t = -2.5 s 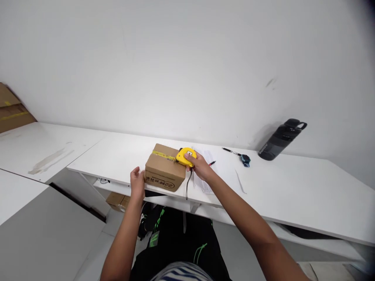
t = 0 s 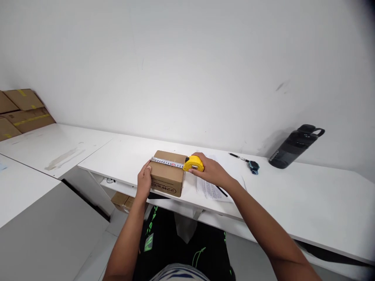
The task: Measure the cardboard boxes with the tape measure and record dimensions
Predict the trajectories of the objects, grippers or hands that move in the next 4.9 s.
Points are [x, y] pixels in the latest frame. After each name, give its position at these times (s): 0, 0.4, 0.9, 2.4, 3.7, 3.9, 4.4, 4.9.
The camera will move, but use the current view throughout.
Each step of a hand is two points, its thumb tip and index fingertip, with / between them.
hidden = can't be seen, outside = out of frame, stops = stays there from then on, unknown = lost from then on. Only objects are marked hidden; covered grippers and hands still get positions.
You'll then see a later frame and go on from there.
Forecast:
small cardboard box with yellow tape: [168, 173] [167, 171] [169, 170] [169, 165] [173, 151] stops
yellow tape measure: [194, 164] [192, 161] [195, 163] hidden [267, 184] stops
red pen: [217, 169] [217, 169] [217, 169] [217, 169] [240, 186] stops
left hand: [149, 166]/[152, 160] [148, 166]/[151, 160] [150, 166]/[151, 159] [149, 162]/[154, 156] [204, 194]/[207, 189] stops
right hand: [191, 170]/[191, 159] [188, 166]/[189, 156] [188, 168]/[192, 157] [263, 174]/[268, 171] [225, 178]/[232, 188] stops

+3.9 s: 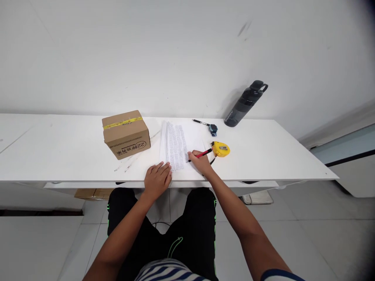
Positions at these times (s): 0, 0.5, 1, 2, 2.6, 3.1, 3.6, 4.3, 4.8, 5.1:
small cardboard box with yellow tape: [126, 134] [126, 134] [126, 134] [126, 134] [126, 134] [128, 138] [134, 155] [136, 162] [136, 155] [135, 155]
yellow tape measure: [221, 148] [221, 148] [221, 148] [221, 148] [221, 148] [214, 151] [147, 133] [118, 143] [161, 155] [158, 153]
red pen: [201, 155] [202, 154] [202, 155] [203, 155] [179, 153] stops
left hand: [169, 173]/[172, 167] [170, 173]/[172, 167] [170, 173]/[173, 167] [170, 173]/[173, 167] [146, 158]/[148, 149] [110, 132]/[113, 133] [115, 144]/[121, 145] [115, 146]/[120, 137] stops
right hand: [188, 153]/[193, 161] [189, 153]/[193, 160] [190, 153]/[194, 160] [191, 153]/[196, 160] [198, 148]/[197, 139] [215, 148]/[219, 150] [150, 132]/[152, 121] [125, 147]/[119, 136] [165, 160]/[160, 144] [163, 157]/[157, 141]

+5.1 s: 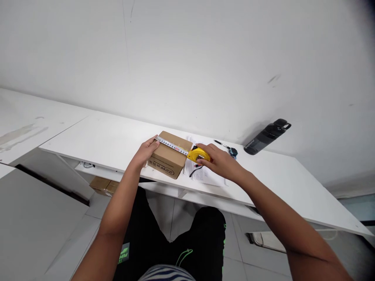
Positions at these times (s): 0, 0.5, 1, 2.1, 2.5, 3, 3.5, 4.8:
small cardboard box with yellow tape: [170, 155] [168, 161] [173, 157] [178, 165] [178, 166] [179, 161] [178, 161] [170, 162]
yellow tape measure: [199, 155] [167, 140] [176, 134] [176, 135] [175, 138] [213, 191] [199, 177] [202, 149]
left hand: [161, 141]/[161, 136] [161, 142]/[162, 138] [163, 150]/[151, 139] [167, 143]/[171, 137] [167, 142]/[170, 138] [169, 141]/[170, 138] [169, 142]/[171, 139] [148, 146]/[150, 143]
right hand: [200, 159]/[196, 147] [168, 144]/[166, 131] [173, 136]/[176, 128] [172, 135]/[173, 132] [171, 137]/[172, 133] [207, 195]/[209, 176] [192, 181]/[196, 165] [202, 150]/[202, 146]

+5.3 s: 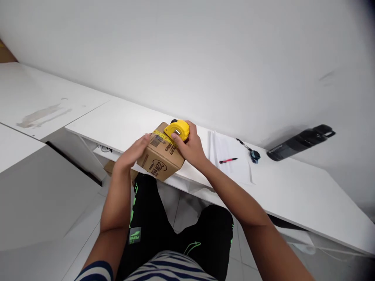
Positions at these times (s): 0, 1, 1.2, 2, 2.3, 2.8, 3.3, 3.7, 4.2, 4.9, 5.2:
small cardboard box with yellow tape: [162, 154] [177, 154] [177, 153] [176, 145] [176, 140] [175, 137] stops
yellow tape measure: [178, 130] [168, 123] [177, 125] [217, 137] [248, 138] [223, 179] [226, 173] [228, 169] stops
red pen: [229, 160] [229, 160] [229, 160] [229, 160] [229, 160] [229, 160] [250, 164] [257, 170] stops
left hand: [152, 133]/[160, 138] [167, 134]/[167, 126] [167, 134]/[166, 125] [169, 133]/[168, 124] [166, 129]/[165, 123] [238, 179]/[227, 172] unknown
right hand: [173, 134]/[180, 121] [166, 133]/[164, 110] [176, 135]/[174, 115] [211, 145]/[215, 123] [235, 145]/[250, 132] [243, 175]/[227, 168] [242, 155]/[239, 157] [244, 159]/[243, 169] [241, 161]/[245, 171] stops

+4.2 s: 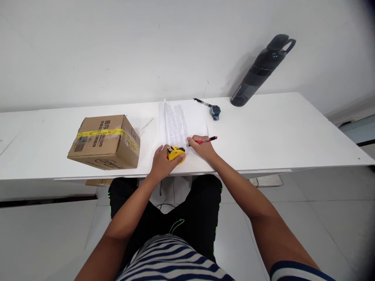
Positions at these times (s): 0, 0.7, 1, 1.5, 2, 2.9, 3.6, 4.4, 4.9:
small cardboard box with yellow tape: [105, 142] [105, 142] [105, 142] [105, 142] [105, 142] [105, 142] [105, 156] [56, 192] [73, 181]
yellow tape measure: [176, 154] [175, 153] [176, 154] [176, 154] [174, 157] [52, 180] [124, 132] [79, 198] [79, 181]
red pen: [204, 140] [203, 140] [204, 141] [205, 140] [204, 141] [177, 136] stops
left hand: [182, 155]/[174, 155] [182, 154]/[174, 154] [183, 154]/[174, 154] [182, 154]/[173, 153] [181, 158]/[172, 157] [34, 193]/[56, 171] [89, 135]/[91, 137] [78, 93]/[89, 108] [109, 127]/[101, 134]
right hand: [188, 138]/[195, 146] [188, 137]/[196, 146] [189, 137]/[197, 146] [191, 136]/[198, 145] [192, 135]/[190, 138] [46, 207]/[33, 168] [121, 149]/[125, 127] [63, 216]/[53, 187] [68, 191]/[62, 163]

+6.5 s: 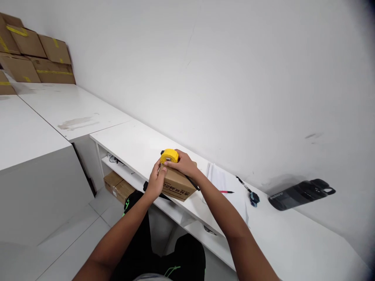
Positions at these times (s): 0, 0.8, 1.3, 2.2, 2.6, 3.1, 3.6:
small cardboard box with yellow tape: [178, 182] [181, 180] [181, 180] [177, 178] [173, 165] stops
yellow tape measure: [169, 157] [221, 190] [214, 186] [172, 160] [184, 164] [215, 204] [223, 211]
red pen: [226, 191] [226, 191] [226, 191] [226, 191] [226, 191] [229, 187] [254, 213]
left hand: [164, 168]/[162, 158] [165, 165]/[168, 159] [165, 164]/[168, 159] [163, 165]/[163, 158] [170, 168]/[156, 156] [225, 214]/[217, 205] [229, 222]/[225, 209]
right hand: [166, 163]/[168, 157] [216, 195]/[221, 188] [210, 191]/[213, 182] [168, 164]/[173, 155] [181, 171]/[184, 160] [231, 190]/[228, 183] [246, 196]/[238, 202]

